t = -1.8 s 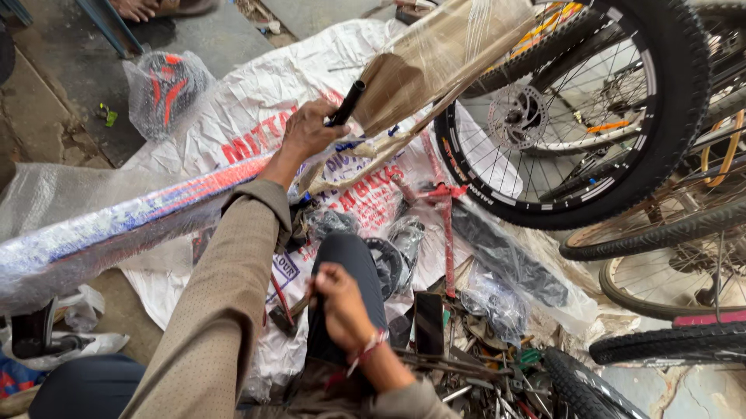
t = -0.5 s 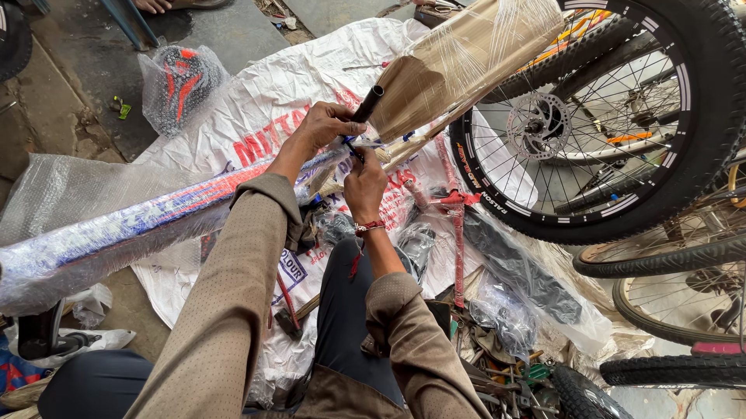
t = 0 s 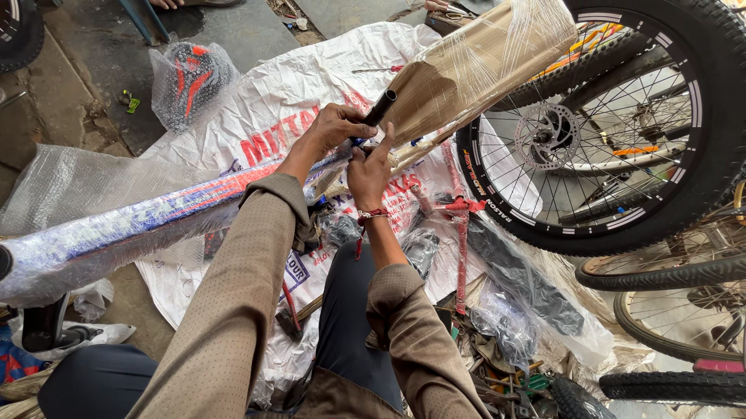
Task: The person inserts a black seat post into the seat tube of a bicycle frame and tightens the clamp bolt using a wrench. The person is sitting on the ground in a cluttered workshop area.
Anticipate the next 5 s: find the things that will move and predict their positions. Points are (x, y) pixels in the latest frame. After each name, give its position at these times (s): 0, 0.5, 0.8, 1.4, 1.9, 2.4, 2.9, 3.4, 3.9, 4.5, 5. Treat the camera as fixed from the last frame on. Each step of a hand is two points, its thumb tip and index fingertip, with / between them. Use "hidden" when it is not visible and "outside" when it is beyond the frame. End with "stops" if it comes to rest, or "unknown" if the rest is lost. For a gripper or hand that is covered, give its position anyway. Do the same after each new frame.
right hand: (356, 149)/(393, 122) (358, 150)/(393, 121) (361, 142)/(383, 131) (367, 155)/(370, 140) (361, 158)/(364, 152) (373, 153)/(365, 159) (365, 156)/(359, 162) (364, 154)/(359, 157) (369, 149)/(355, 160) (361, 164)/(368, 138) (372, 154)/(370, 147)

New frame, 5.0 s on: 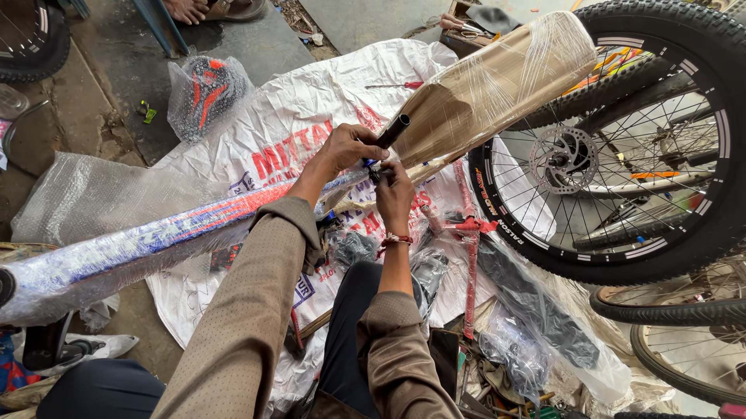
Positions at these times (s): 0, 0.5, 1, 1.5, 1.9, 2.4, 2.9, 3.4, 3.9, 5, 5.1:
right hand: (382, 171)/(381, 163) (381, 171)/(382, 159) (386, 175)/(392, 171) (373, 181)/(381, 173) (380, 174)/(372, 180) (373, 176)/(379, 174) (367, 174)/(375, 172) (387, 168)/(383, 174) (376, 168)/(373, 186) (377, 183)/(383, 177) (383, 179)/(382, 178)

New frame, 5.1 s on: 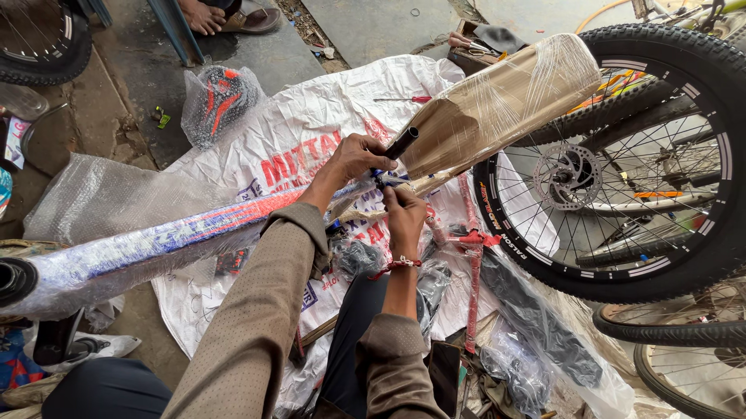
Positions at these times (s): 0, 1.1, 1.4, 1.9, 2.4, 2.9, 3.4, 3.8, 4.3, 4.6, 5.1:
right hand: (388, 189)/(388, 189) (385, 183)/(392, 180) (386, 190)/(391, 182) (389, 184)/(392, 178) (385, 186)/(381, 195) (388, 184)/(377, 190) (367, 190)/(379, 182) (353, 198)/(370, 181) (372, 198)/(375, 189) (368, 194)/(381, 189) (373, 198)/(391, 182)

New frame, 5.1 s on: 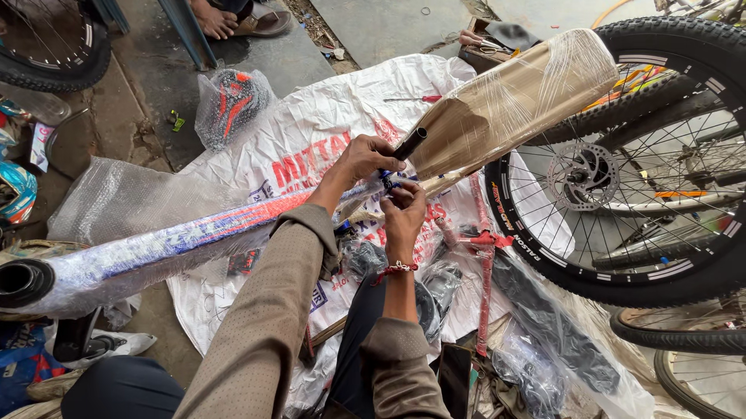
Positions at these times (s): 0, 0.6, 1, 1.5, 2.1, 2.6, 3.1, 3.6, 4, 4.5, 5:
left hand: (400, 168)/(395, 158) (400, 168)/(397, 158) (400, 168)/(398, 158) (410, 163)/(404, 154) (411, 161)/(407, 151) (412, 164)/(405, 155) (401, 166)/(397, 158) (404, 157)/(398, 149) (358, 136)/(365, 133) (378, 145)/(378, 143) (396, 145)/(387, 150)
right hand: (382, 198)/(401, 183) (378, 193)/(397, 180) (384, 186)/(402, 177) (392, 184)/(399, 177) (388, 176)/(391, 174) (394, 180)/(398, 171) (383, 182)/(402, 165) (380, 181)/(399, 160) (379, 181)/(397, 161) (381, 180)/(398, 160) (386, 177)/(402, 157)

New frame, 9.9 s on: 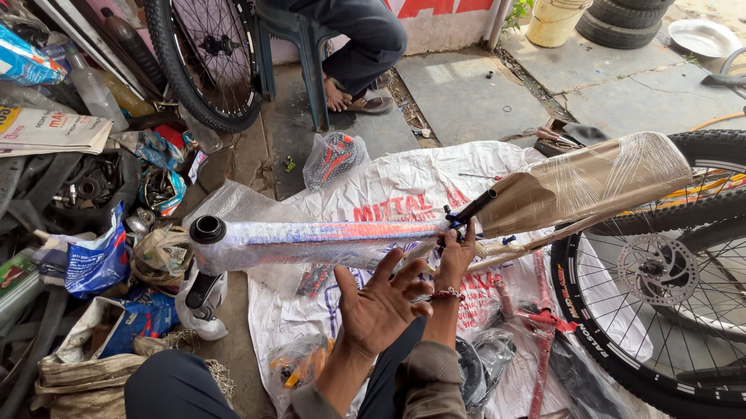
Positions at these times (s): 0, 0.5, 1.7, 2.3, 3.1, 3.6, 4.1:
left hand: (336, 267)/(401, 253) outside (453, 210)/(465, 194) (453, 210)/(448, 196) (445, 215)/(453, 196) (451, 211)/(444, 198) (453, 213)/(448, 198)

